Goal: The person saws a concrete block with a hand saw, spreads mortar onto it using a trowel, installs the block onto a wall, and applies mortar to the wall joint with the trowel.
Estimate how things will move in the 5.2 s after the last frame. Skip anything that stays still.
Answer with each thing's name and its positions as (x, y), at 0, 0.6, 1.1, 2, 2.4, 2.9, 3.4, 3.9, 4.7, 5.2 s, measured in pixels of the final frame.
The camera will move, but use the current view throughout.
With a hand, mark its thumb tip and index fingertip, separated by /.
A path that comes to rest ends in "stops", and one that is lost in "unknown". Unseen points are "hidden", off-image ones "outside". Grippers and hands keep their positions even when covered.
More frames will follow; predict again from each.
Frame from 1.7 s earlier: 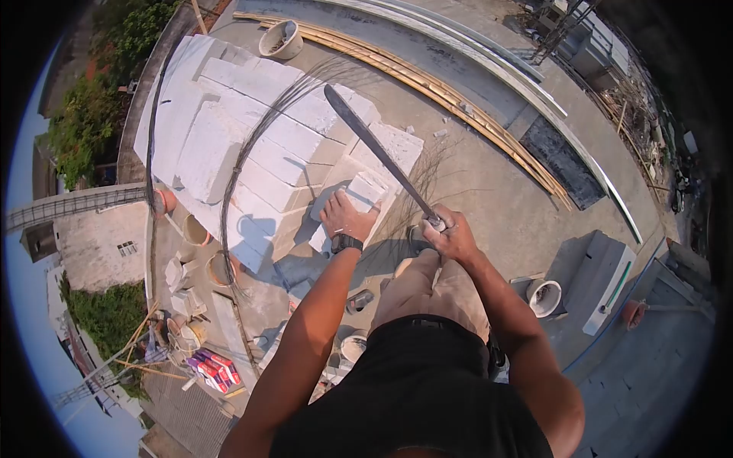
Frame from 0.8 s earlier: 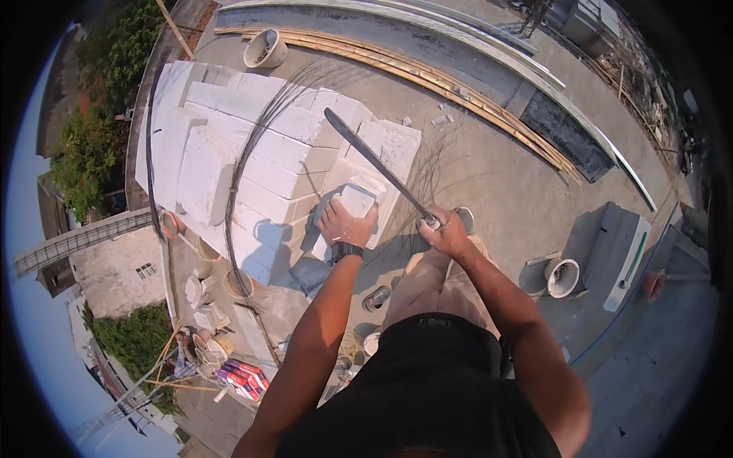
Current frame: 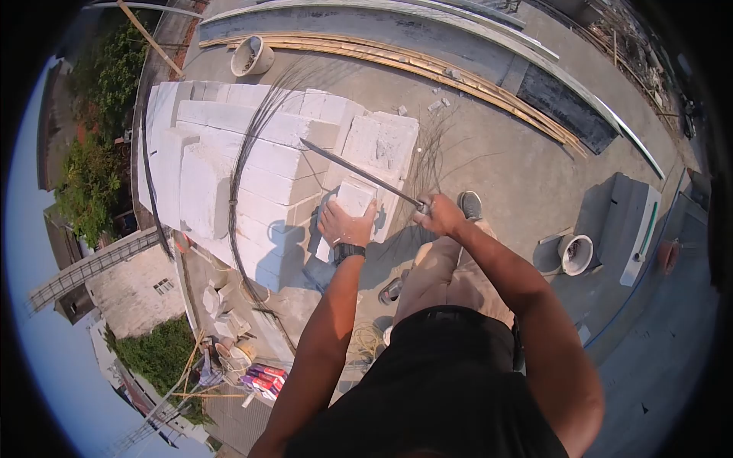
long machete blade: (364, 174) (384, 172) (375, 168) (398, 184) (359, 150) (367, 170) (372, 182) (368, 176) (366, 174) (381, 185)
right hand: (415, 214)/(418, 207) (426, 211)/(430, 203) (429, 211)/(431, 200) (431, 212)/(437, 204) (418, 216)/(420, 204) (423, 228)/(425, 220) (425, 217)/(428, 209) (422, 213)/(427, 203) (432, 212)/(436, 203) (429, 219)/(435, 211)

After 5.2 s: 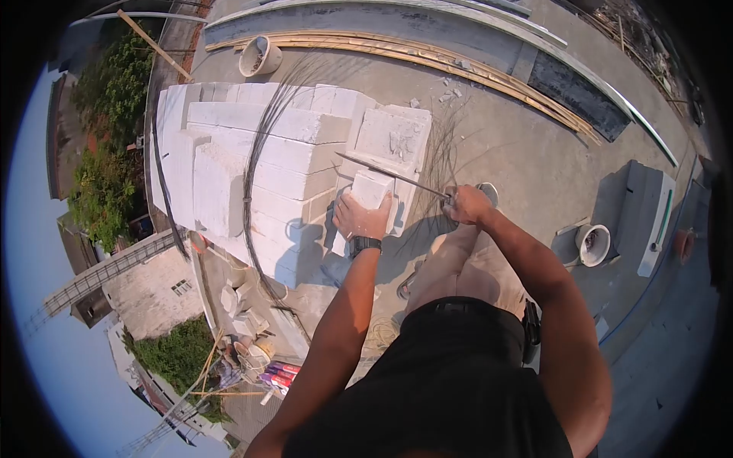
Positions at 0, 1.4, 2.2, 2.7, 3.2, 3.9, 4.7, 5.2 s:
long machete blade: (395, 176) (408, 174) (548, 218) (601, 242) (654, 230) (660, 223) stops
cut white concrete block: (371, 191) (375, 189) (370, 187) (414, 201) (572, 248) (617, 266) (582, 361) (521, 385)
left hand: (388, 198)/(348, 195) (386, 197)/(347, 196) (379, 208)/(343, 189) (418, 229)/(389, 197) (576, 257)/(559, 237) (629, 270)/(620, 255) (599, 360)/(592, 353) (533, 391)/(526, 382)
right hand: (445, 210)/(451, 202) (453, 204)/(457, 196) (520, 240)/(530, 235) (584, 269)/(588, 271) (637, 253)/(642, 253) (625, 272)/(605, 270) (572, 380)/(567, 363) (511, 401)/(510, 386)

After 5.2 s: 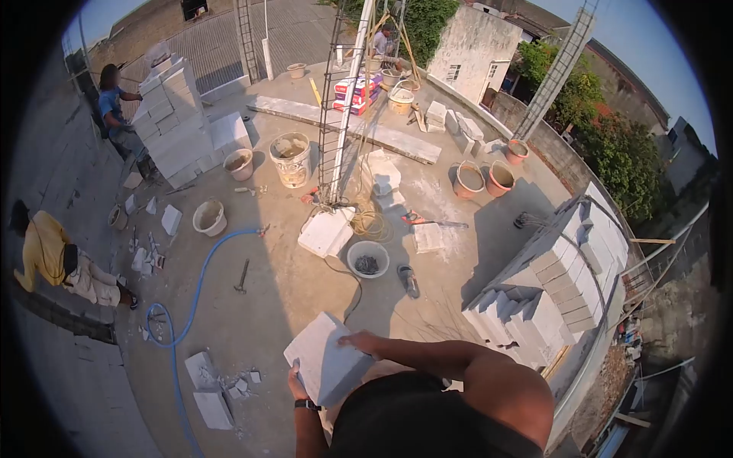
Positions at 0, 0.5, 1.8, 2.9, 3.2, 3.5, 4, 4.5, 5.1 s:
cut white concrete block: (328, 358) (314, 358) (189, 398) outside outside hidden hidden hidden hidden
left hand: (294, 365)/(300, 357) (275, 348)/(291, 344) (180, 411)/(189, 403) outside outside unknown
right hand: (334, 345)/(338, 345) (319, 345)/(327, 350) (177, 384)/(189, 386) outside outside unknown

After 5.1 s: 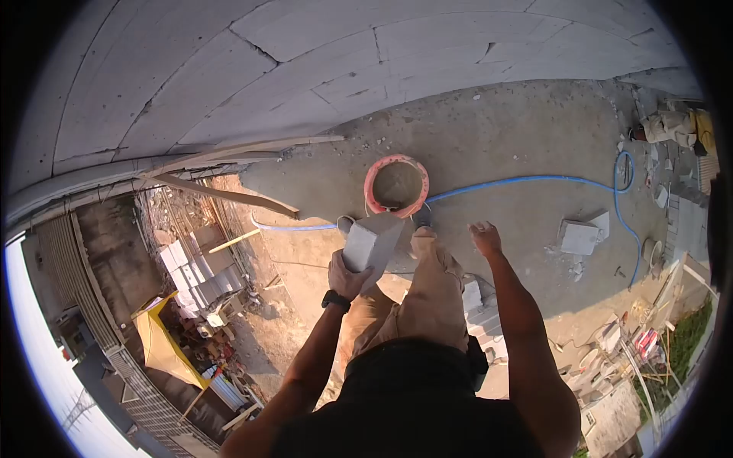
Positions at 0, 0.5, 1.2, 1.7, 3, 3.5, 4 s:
cut white concrete block: (372, 244) (334, 225) (350, 224) (345, 222) (373, 217) stops
mortar trowel: (389, 211) (389, 211) (413, 180) (385, 192) (412, 210) (400, 190) (400, 212)
left hand: (370, 271)/(345, 252) (333, 246)/(313, 235) (349, 244)/(330, 233) (345, 245)/(325, 232) (369, 237)/(357, 216) (363, 239)/(352, 219) (366, 232)/(356, 213)
right hand: (467, 229)/(472, 224) (383, 226)/(399, 224) (414, 196)/(418, 196) (384, 209)/(388, 212) (415, 248)/(421, 233) (399, 202)/(400, 207) (410, 251)/(413, 232)

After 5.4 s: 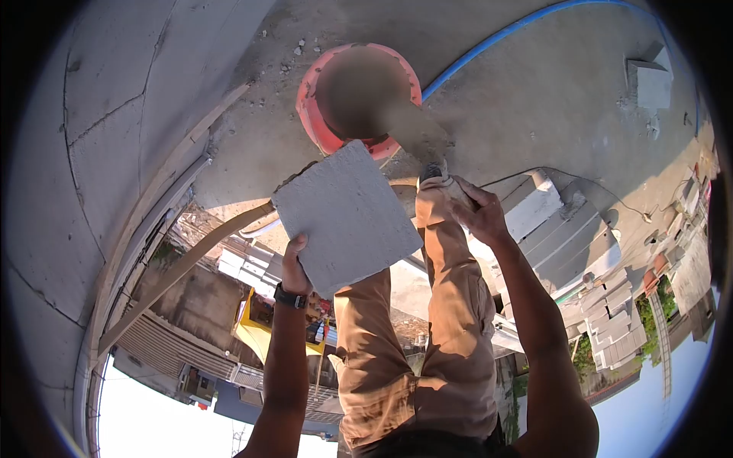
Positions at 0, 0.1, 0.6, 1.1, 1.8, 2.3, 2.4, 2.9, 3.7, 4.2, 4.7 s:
cut white concrete block: (346, 218) (351, 214) (358, 201) (349, 206) (350, 207) (352, 195) (342, 200) (341, 213) (349, 214) (349, 213) (348, 207)
mortar trowel: (426, 144) (428, 143) (415, 150) (423, 128) (415, 135) (424, 172) (423, 192) (394, 110) (385, 172) (408, 167) (386, 159)
left hand: (303, 238)/(316, 220) (303, 230)/(320, 216) (307, 216)/(333, 199) (298, 228)/(321, 210) (297, 233)/(321, 214) (300, 222)/(329, 200) (300, 222)/(327, 202) (293, 245)/(315, 225) (301, 245)/(323, 225) (301, 243)/(328, 221) (299, 237)/(325, 215)
right hand: (450, 205)/(451, 177) (451, 206)/(453, 179) (442, 204)/(442, 172) (435, 174)/(440, 149) (450, 205)/(444, 173) (453, 249)/(457, 217) (456, 260)/(460, 228) (399, 131)/(397, 118) (414, 217)/(414, 189) (435, 228)/(440, 203) (431, 211)/(429, 181)

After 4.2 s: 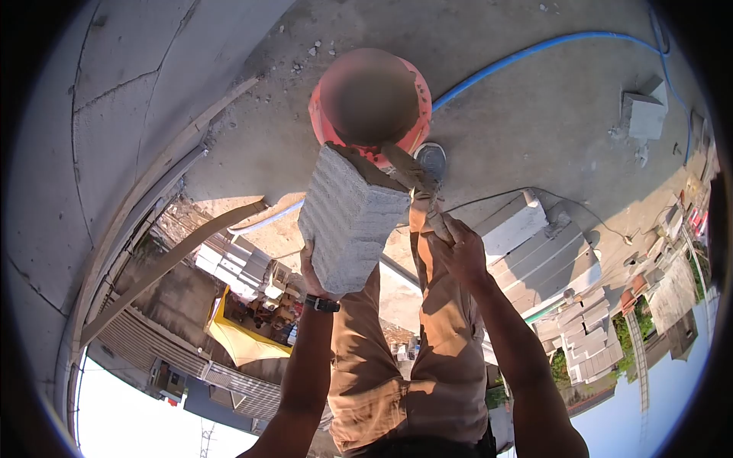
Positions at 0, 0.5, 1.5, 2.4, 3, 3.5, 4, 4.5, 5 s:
cut white concrete block: (352, 218) (352, 212) (311, 199) outside hidden hidden hidden hidden hidden
mortar trowel: (413, 179) (398, 169) (410, 136) hidden hidden hidden hidden hidden hidden
left hand: (302, 244)/(330, 224) (302, 238)/(328, 218) (275, 233)/(283, 211) unknown
right hand: (434, 239)/(441, 215) (436, 223)/(437, 194) (416, 182)/(420, 161) unknown

